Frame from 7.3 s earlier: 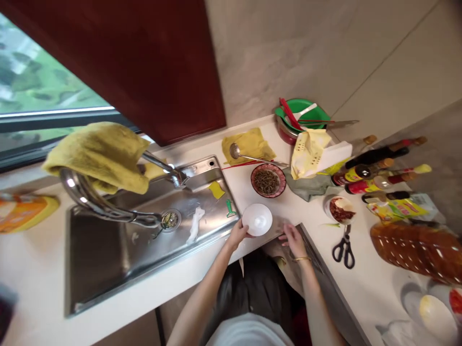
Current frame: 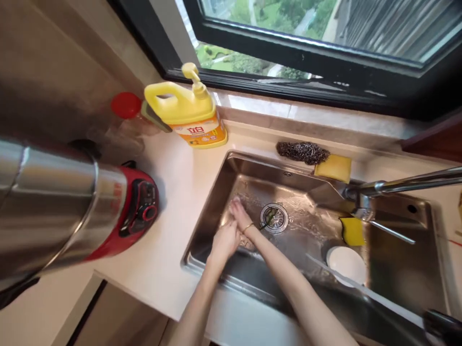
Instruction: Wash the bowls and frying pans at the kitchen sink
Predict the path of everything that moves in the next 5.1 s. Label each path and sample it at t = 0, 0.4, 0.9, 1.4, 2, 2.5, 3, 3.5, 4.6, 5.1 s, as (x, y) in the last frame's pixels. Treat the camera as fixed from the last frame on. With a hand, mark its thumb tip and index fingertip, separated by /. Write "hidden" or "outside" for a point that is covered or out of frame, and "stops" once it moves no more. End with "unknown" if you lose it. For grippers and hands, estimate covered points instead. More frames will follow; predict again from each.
flat slotted metal sink strainer: (274, 218) (274, 218) (274, 218) (274, 218) (274, 218) (274, 218) (274, 218) (273, 216) (278, 234) (186, 324)
crumpled white wipe: (235, 202) (240, 208) (245, 216) (251, 224) (301, 213) (301, 213) (301, 213) (301, 213) (301, 213) hidden
chrome faucet lever: (391, 232) (391, 232) (391, 232) (391, 232) (391, 232) (391, 232) (395, 226) (399, 222) (399, 222) hidden
left hand: (237, 229)/(241, 221) (237, 236)/(241, 225) (236, 228)/(240, 220) (231, 231)/(235, 223) (275, 232)/(271, 217) unknown
right hand: (236, 213)/(232, 203) (254, 203)/(254, 193) (266, 213)/(264, 202) (258, 227)/(250, 222) (304, 230)/(303, 223) (428, 273)/(401, 257) unknown

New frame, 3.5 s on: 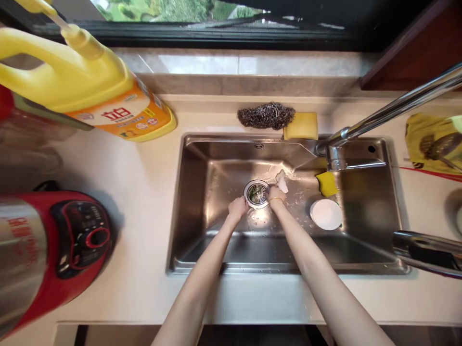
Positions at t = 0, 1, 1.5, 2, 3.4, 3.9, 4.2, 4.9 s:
flat slotted metal sink strainer: (257, 193) (263, 210) (194, 324) outside outside outside outside outside
left hand: (247, 203)/(247, 203) (248, 205)/(247, 198) outside/(162, 331) outside outside outside outside outside
right hand: (267, 194)/(272, 191) (271, 213)/(278, 213) unknown

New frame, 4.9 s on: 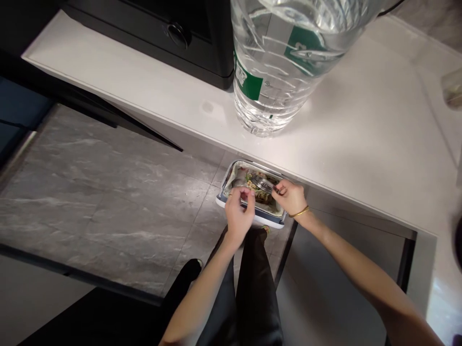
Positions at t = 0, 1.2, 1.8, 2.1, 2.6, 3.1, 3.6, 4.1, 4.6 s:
flat slotted metal sink strainer: (266, 185) (279, 192) (277, 191) (289, 198) (319, 208) (322, 216) (328, 229) (333, 240) (341, 245)
left hand: (251, 192)/(251, 190) (263, 187)/(261, 180) (260, 181)/(261, 177) (246, 179)/(247, 180) (232, 172)/(233, 174) (255, 190)/(256, 185) (267, 196)/(265, 186) (269, 163)/(283, 174) (290, 163)/(308, 170)
right hand: (274, 191)/(276, 192) (284, 198)/(292, 205) (279, 198)/(283, 206) (290, 207)/(292, 210) (317, 217)/(321, 219) (318, 225)/(322, 227) (324, 237)/(324, 238) (329, 249)/(325, 247) (336, 253)/(330, 252)

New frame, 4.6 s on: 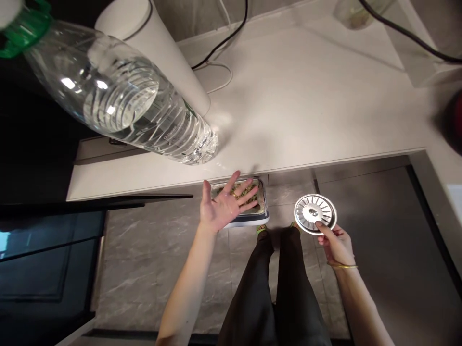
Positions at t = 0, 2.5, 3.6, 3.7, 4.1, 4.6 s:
flat slotted metal sink strainer: (315, 213) outside outside stops
left hand: (208, 179)/(240, 170) outside outside outside outside outside
right hand: (316, 223)/(319, 223) outside unknown

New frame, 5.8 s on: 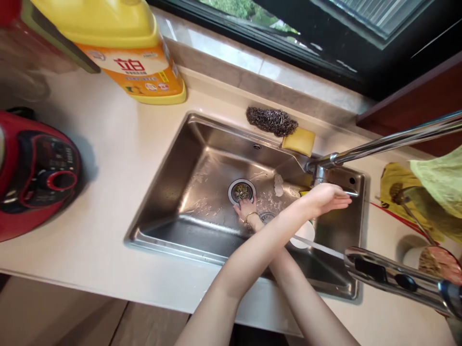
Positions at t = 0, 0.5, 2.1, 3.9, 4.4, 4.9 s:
deep metal drain basket: (242, 192) (242, 192) (257, 205) outside outside outside
left hand: (352, 195)/(350, 192) (251, 194)/(254, 194) (209, 233)/(212, 220) outside outside outside
right hand: (236, 205)/(240, 205) (237, 205)/(236, 202) (258, 221)/(256, 218) outside outside outside

